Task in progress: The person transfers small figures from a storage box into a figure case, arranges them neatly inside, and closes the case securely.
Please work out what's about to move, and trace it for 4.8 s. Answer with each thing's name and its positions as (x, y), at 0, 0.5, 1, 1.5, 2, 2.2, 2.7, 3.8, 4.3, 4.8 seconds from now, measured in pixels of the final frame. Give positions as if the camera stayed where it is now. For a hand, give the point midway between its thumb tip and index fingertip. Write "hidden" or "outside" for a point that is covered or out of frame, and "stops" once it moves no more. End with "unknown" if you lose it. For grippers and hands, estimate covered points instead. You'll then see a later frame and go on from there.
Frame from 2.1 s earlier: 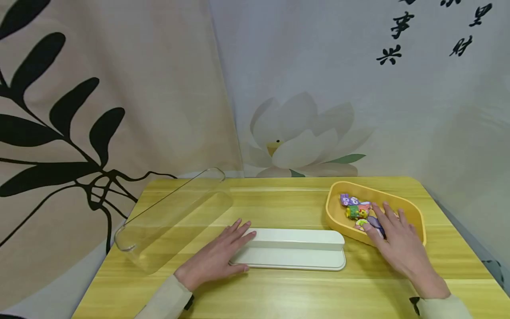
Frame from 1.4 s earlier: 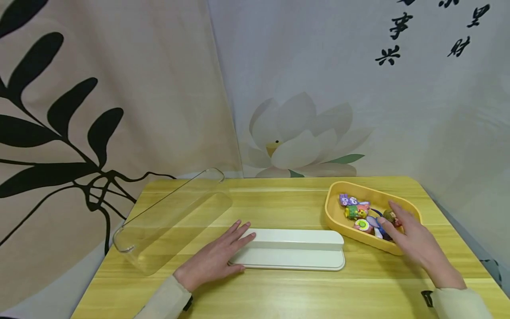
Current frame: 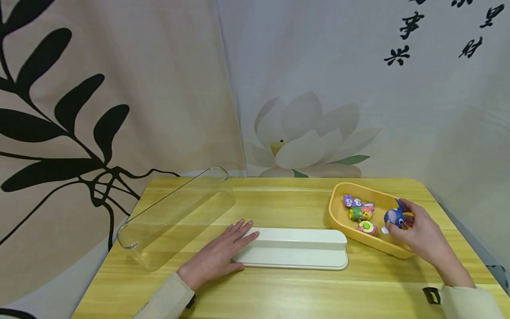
blue Stitch figure: (394, 219) (376, 220) (327, 230) (288, 235) (264, 244) (257, 250) (248, 250) stops
right hand: (386, 212) (371, 214) (321, 224) (277, 232) (250, 243) (245, 247) (240, 249) (247, 250) (249, 245) (295, 223)

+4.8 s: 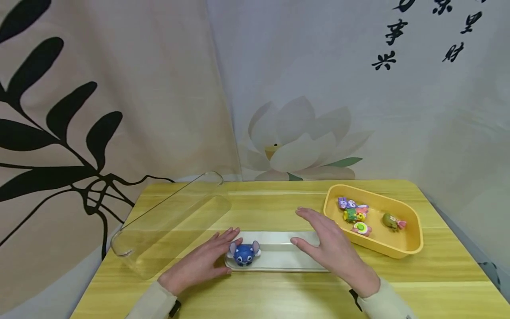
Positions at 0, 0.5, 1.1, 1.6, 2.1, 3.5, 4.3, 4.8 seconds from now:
olive green figure with red base: (393, 222) (393, 222) (393, 222) (393, 222) (393, 222) (382, 219) (381, 224) (380, 223)
right hand: (290, 225) (338, 211) (369, 209) (377, 206) (375, 209) (370, 218) (375, 214) (372, 222)

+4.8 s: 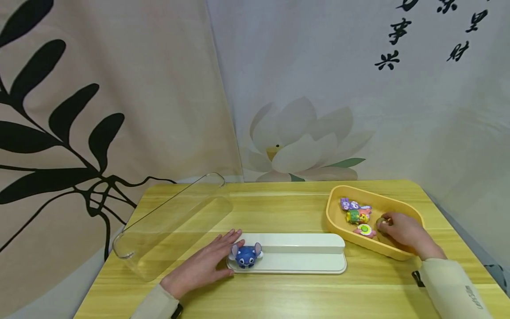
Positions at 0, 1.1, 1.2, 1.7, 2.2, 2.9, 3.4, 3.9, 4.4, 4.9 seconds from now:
olive green figure with red base: (384, 225) (372, 218) (369, 219) (342, 229) (321, 239) (286, 254) (275, 258) (273, 258) stops
right hand: (376, 223) (361, 216) (358, 217) (332, 229) (312, 238) (277, 254) (266, 258) stops

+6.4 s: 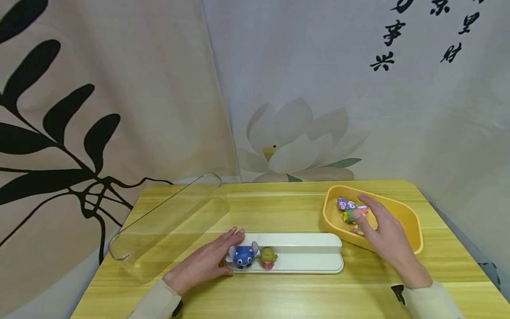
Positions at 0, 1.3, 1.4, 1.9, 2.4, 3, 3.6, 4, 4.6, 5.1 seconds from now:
pink-headed figure in green outfit: (353, 215) (353, 215) (353, 215) (353, 216) (353, 216) (356, 216) (367, 210) (369, 206) (358, 209) (337, 225)
right hand: (351, 205) (360, 202) (358, 203) (353, 210) (352, 215) (355, 215) (366, 208) (368, 203) (355, 206) (332, 220)

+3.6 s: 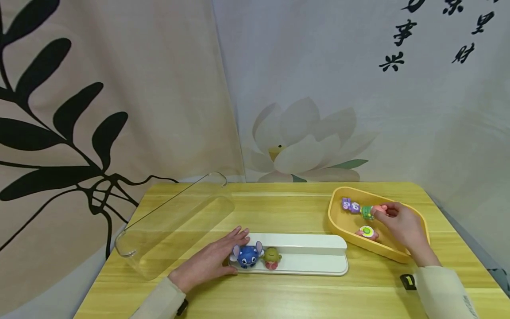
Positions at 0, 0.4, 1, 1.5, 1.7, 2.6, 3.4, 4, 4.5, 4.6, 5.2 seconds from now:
pink-headed figure in green outfit: (373, 212) (375, 208) (365, 211) (343, 227) (333, 234) (307, 246) (296, 253) (293, 256) stops
right hand: (372, 210) (374, 205) (361, 208) (338, 222) (327, 228) (299, 242) (286, 249) (283, 256) (281, 257) (280, 257) (279, 253)

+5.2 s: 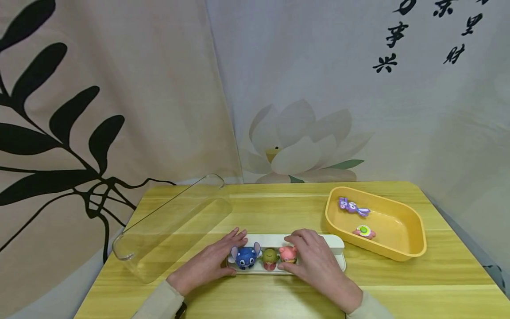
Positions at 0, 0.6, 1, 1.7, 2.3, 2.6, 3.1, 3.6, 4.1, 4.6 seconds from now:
right hand: (277, 253) (287, 246) (302, 236) (342, 218) (352, 219) (352, 220) stops

